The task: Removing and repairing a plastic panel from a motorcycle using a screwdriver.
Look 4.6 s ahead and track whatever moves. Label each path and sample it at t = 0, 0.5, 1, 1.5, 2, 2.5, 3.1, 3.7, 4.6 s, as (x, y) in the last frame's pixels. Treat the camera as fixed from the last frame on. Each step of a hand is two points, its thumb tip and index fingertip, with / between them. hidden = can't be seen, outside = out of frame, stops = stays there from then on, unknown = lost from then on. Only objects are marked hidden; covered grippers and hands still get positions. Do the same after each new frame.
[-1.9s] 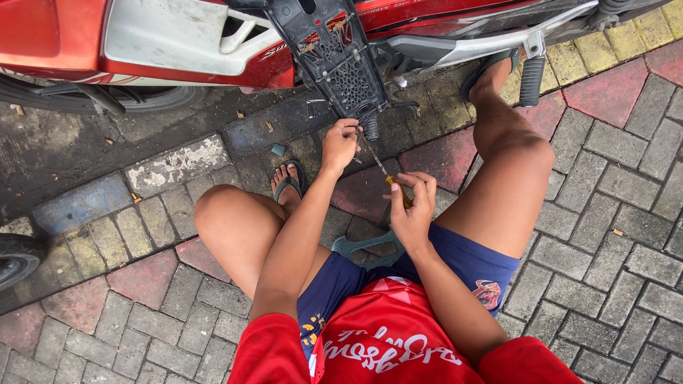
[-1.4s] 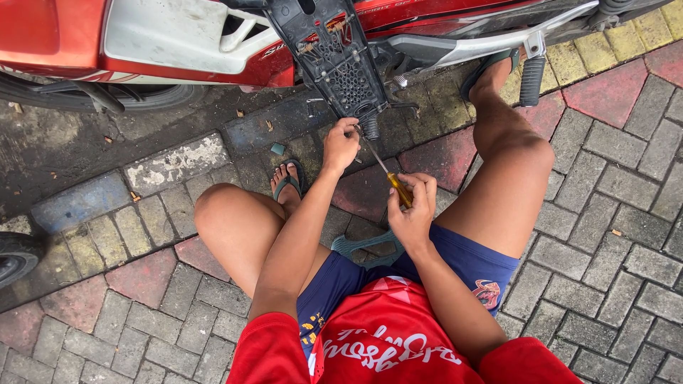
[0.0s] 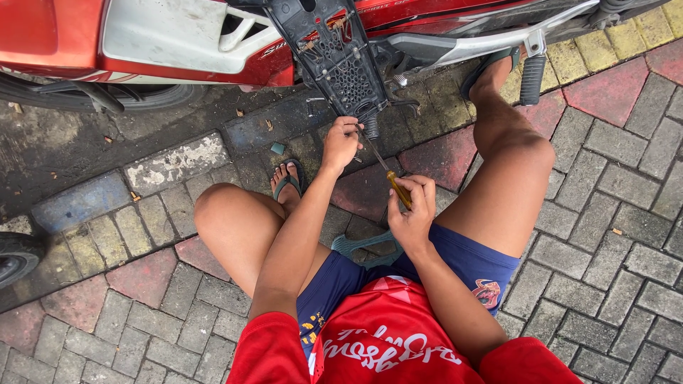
yellow-handled screwdriver: (388, 172) (389, 174) (396, 184) (420, 168) (423, 162) (410, 163) (418, 164) stops
left hand: (352, 135)/(357, 122) (355, 131)/(359, 123) (355, 124)/(357, 124) (361, 125)/(361, 124) (362, 128)/(361, 124) (360, 129)/(365, 125) (380, 188)/(380, 183) (358, 195)/(360, 192) (355, 198)/(357, 188)
right hand: (397, 186)/(397, 177) (397, 189)/(394, 183) (406, 199)/(402, 200) (442, 180)/(443, 180) (431, 181)/(432, 176) (417, 187)/(416, 174) (421, 195)/(418, 175) stops

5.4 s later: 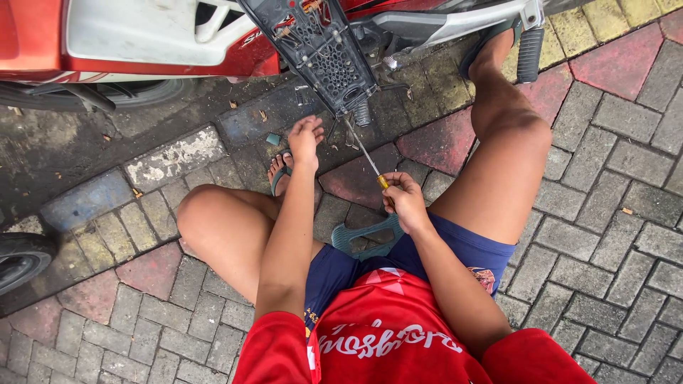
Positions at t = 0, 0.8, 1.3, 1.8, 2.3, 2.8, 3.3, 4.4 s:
left hand: (312, 121)/(315, 117) (346, 111)/(340, 109) (344, 112)/(339, 111) (344, 113)/(340, 110) (344, 113)/(340, 110) (342, 114)/(340, 111) stops
right hand: (385, 192)/(383, 179) (383, 188)/(382, 175) (383, 187)/(383, 175) (383, 187)/(382, 174) (383, 187)/(385, 170) (404, 168)/(390, 160) (391, 168)/(382, 166) (394, 167)/(384, 162)

